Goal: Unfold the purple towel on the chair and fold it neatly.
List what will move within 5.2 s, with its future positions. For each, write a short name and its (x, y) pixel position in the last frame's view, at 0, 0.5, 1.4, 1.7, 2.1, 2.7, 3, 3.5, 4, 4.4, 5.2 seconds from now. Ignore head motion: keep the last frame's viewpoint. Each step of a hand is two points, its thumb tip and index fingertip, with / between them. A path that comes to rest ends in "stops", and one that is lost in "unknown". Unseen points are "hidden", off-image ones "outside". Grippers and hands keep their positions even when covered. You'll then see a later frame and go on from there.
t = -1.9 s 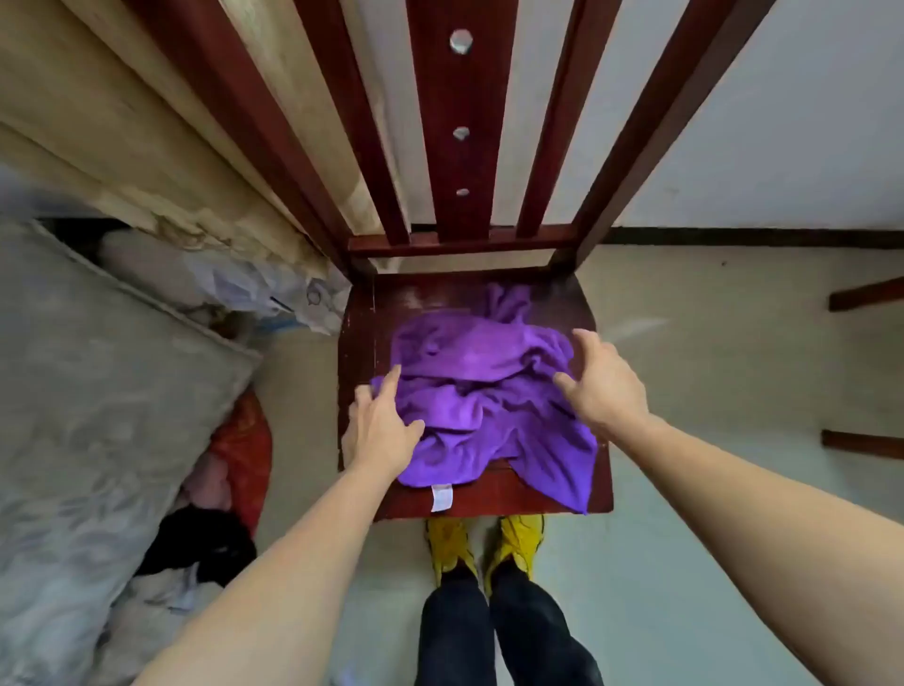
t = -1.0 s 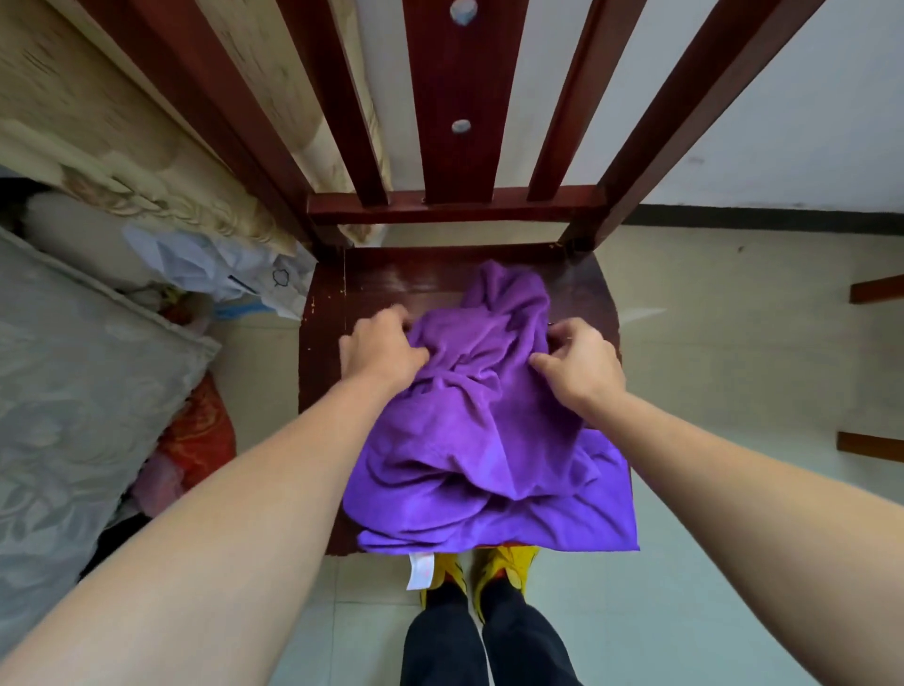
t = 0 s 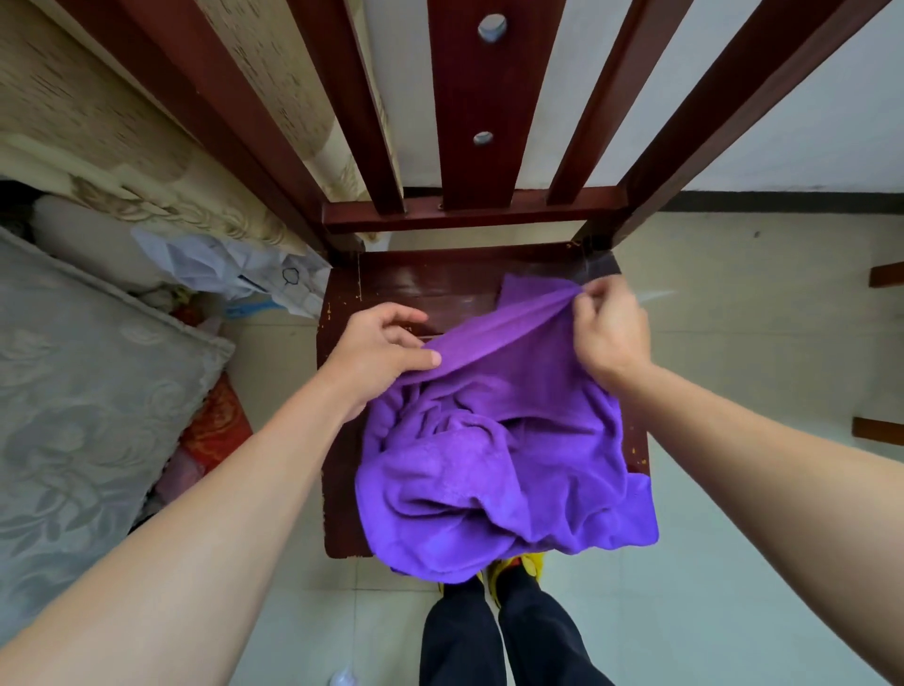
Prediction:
purple towel: (497, 436) (482, 426) (481, 410) (491, 399) (500, 400) (498, 409) (492, 406) (502, 425) (503, 400) (527, 555) outside
left hand: (435, 366)/(431, 329) (365, 309)/(368, 314) (348, 328)/(324, 345) (339, 274)/(323, 272) (383, 394)/(373, 399) (380, 441)/(363, 426) (395, 569)/(377, 558) (405, 510)/(403, 515) (404, 450)/(392, 463) outside outside
right hand: (585, 295)/(581, 291) (523, 359)/(549, 320) (567, 327)/(577, 326) (620, 326)/(628, 308) (624, 304)/(632, 303) (643, 441)/(636, 415) (618, 536)/(638, 501) (638, 515)/(656, 525) (632, 456)/(640, 461) (686, 649)/outside outside

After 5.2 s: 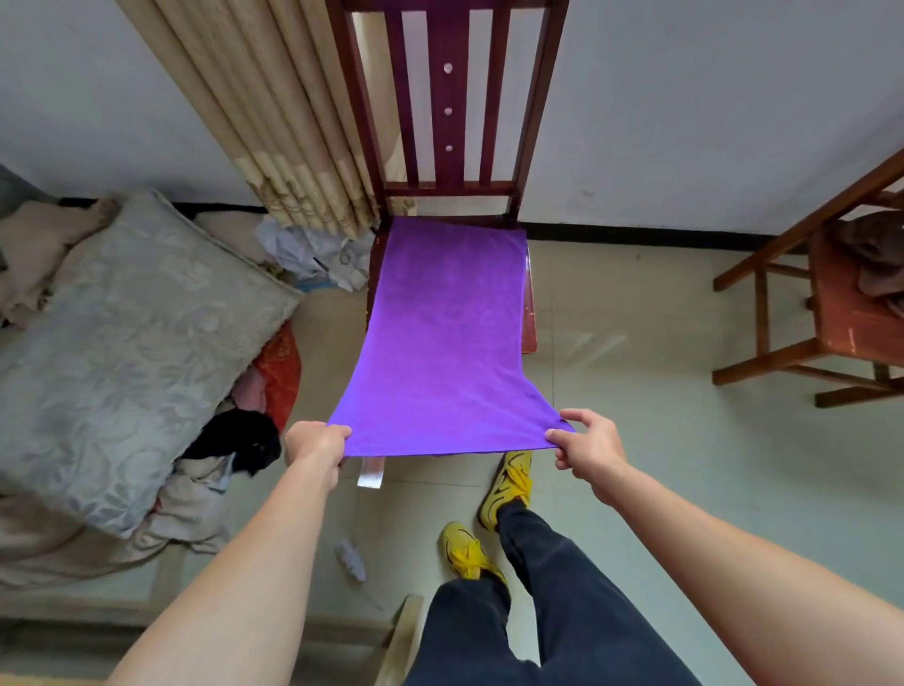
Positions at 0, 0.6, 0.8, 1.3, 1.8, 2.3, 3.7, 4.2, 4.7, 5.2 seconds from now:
purple towel: (448, 347) (449, 362) (451, 347) (450, 292) (455, 267) (455, 293) (454, 308) (455, 315) (461, 329) (455, 301)
left hand: (350, 431)/(343, 429) (340, 473)/(332, 473) (342, 452)/(337, 455) (356, 334)/(348, 325) (377, 235)/(378, 238) (391, 239)/(395, 240) (397, 381)/(394, 376) (384, 384)/(383, 384) (379, 387)/(368, 385) (382, 306)/(379, 303)
right hand: (551, 437)/(559, 419) (553, 447)/(550, 452) (557, 426)/(552, 430) (546, 325)/(543, 304) (532, 240)/(534, 246) (523, 239)/(521, 251) (513, 379)/(519, 381) (534, 369)/(534, 374) (551, 371)/(562, 365) (525, 285)/(528, 281)

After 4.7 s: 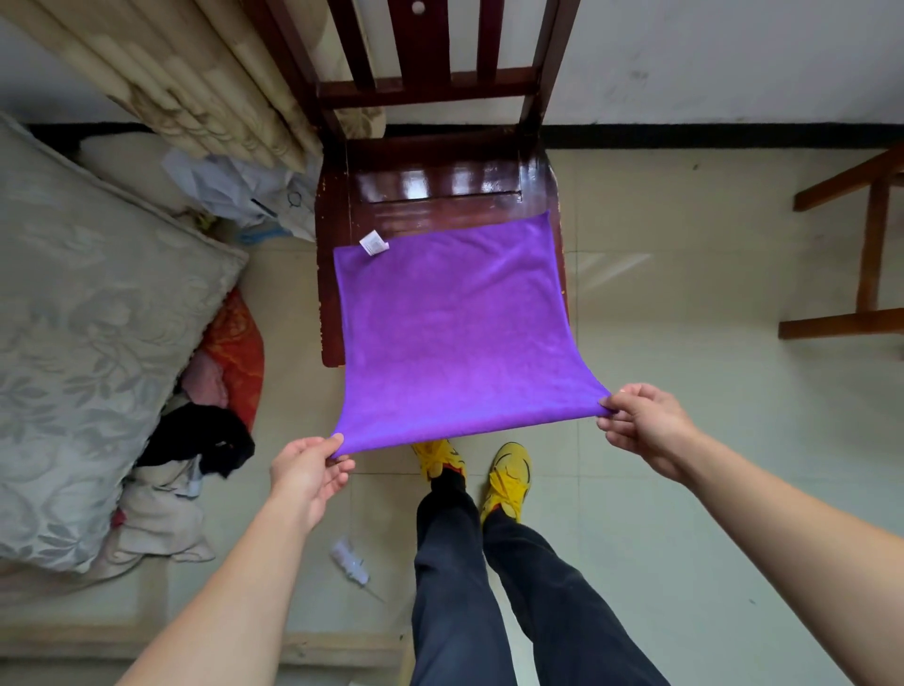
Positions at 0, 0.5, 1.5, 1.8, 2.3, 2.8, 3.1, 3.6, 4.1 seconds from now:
purple towel: (459, 337) (448, 291) (441, 251) (440, 246) (440, 246) (448, 247) (453, 254) (449, 246) (450, 246)
left hand: (342, 439)/(325, 441) (335, 306)/(331, 299) (331, 196)/(324, 203) (391, 227)/(394, 215) (381, 220)/(360, 194) (377, 247)/(364, 262) (380, 260)/(369, 225) (335, 193)/(334, 208) (357, 212)/(353, 215)
right hand: (601, 405)/(619, 399) (559, 263)/(564, 257) (544, 183)/(560, 189) (457, 220)/(450, 207) (507, 221)/(523, 189) (446, 254)/(445, 226) stops

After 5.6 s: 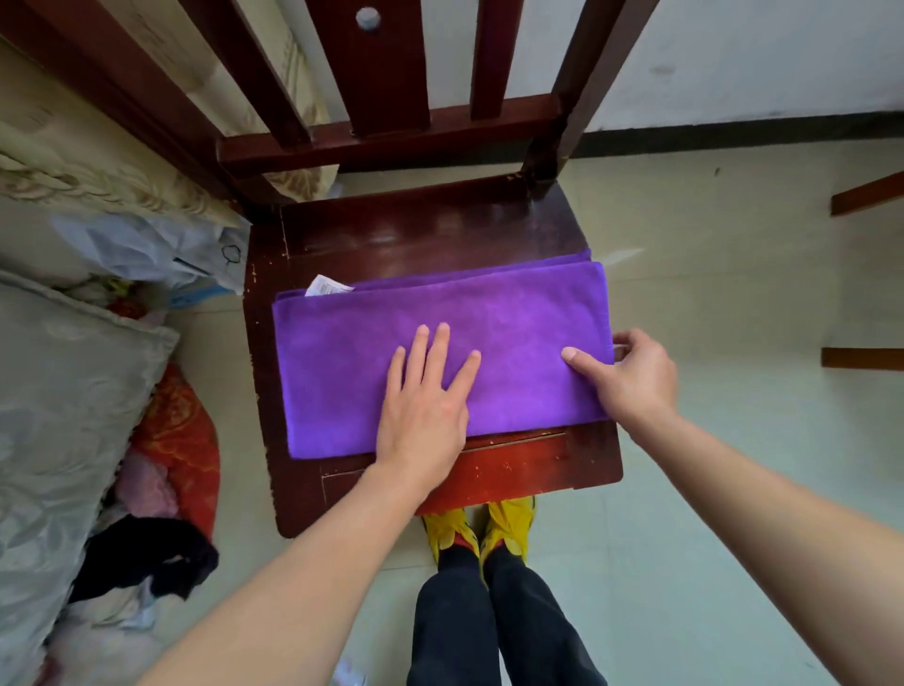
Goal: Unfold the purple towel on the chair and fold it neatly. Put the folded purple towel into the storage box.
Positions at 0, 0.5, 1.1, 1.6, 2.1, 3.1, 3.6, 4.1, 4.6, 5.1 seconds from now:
purple towel: (445, 356) (509, 365) (419, 377) (410, 381) (420, 377) (472, 376) (469, 425) (472, 433) (504, 500) outside
left hand: (454, 407)/(466, 357) (397, 392)/(390, 342) (276, 423)/(271, 397) (339, 377)/(342, 339) (407, 383)/(393, 328) (398, 265)/(425, 327) (396, 428)/(399, 377) (404, 427)/(451, 348) (448, 520)/(450, 488) outside
right hand: (563, 348)/(599, 343) (634, 359)/(638, 343) (377, 396)/(392, 347) (460, 357)/(456, 312) (441, 373)/(447, 315) (545, 379)/(532, 349) (566, 485)/(512, 449) (503, 455)/(519, 418) (559, 512)/(554, 466) outside

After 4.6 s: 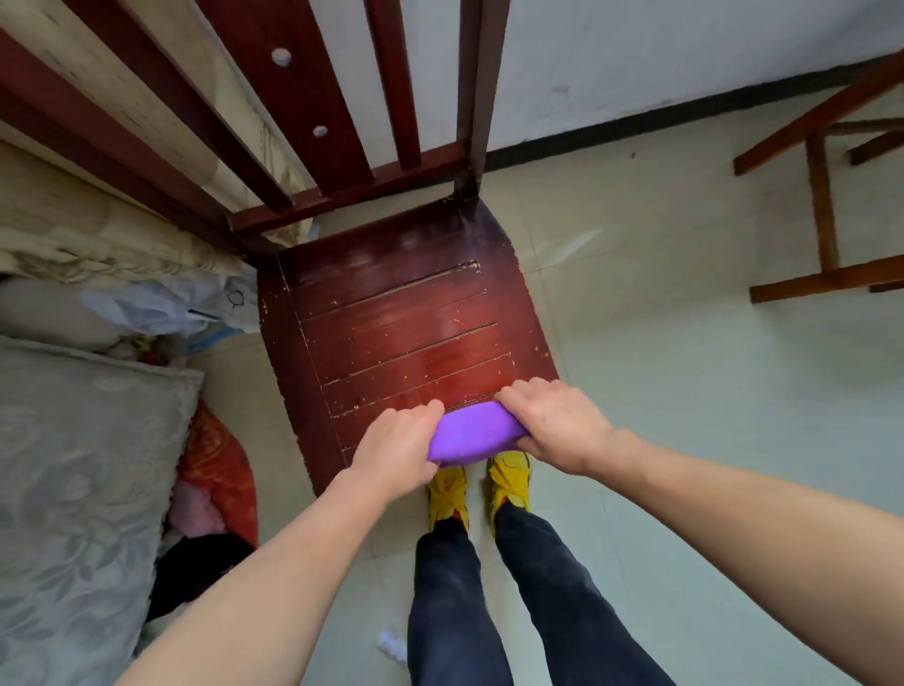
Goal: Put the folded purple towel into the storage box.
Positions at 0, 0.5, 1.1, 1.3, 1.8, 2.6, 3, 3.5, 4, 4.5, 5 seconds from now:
purple towel: (473, 431) (859, 597) hidden hidden hidden hidden hidden hidden hidden outside outside
left hand: (436, 452)/(432, 427) (676, 590)/(760, 576) unknown
right hand: (513, 432)/(505, 401) outside unknown

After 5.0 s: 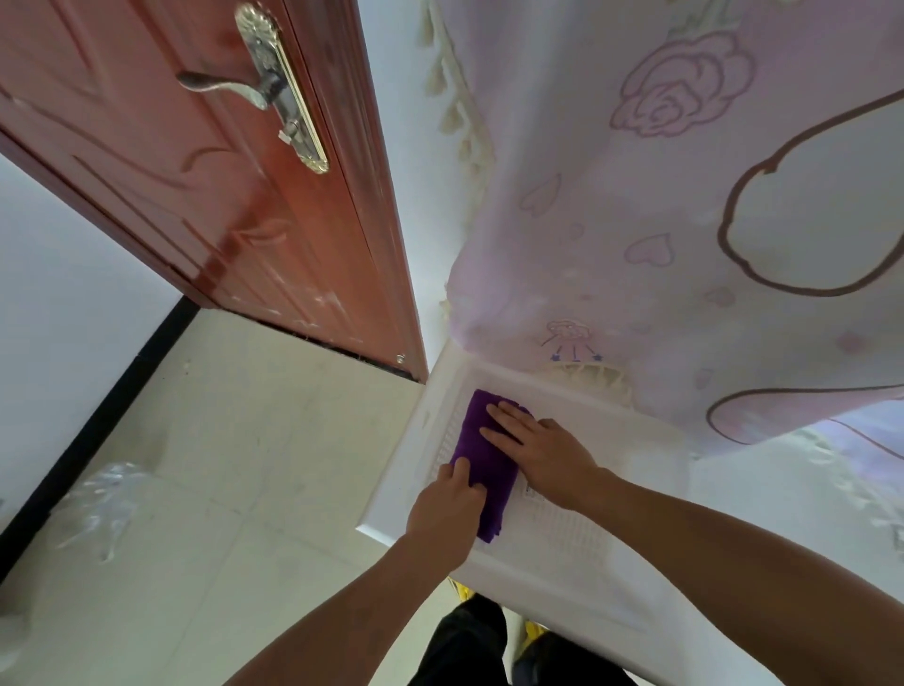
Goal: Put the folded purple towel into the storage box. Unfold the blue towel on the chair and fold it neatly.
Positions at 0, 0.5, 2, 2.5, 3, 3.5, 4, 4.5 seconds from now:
left hand: (470, 510)/(475, 484) (442, 572)/(455, 544) unknown
right hand: (526, 468)/(486, 430) (529, 426)/(506, 410) outside outside outside outside outside outside

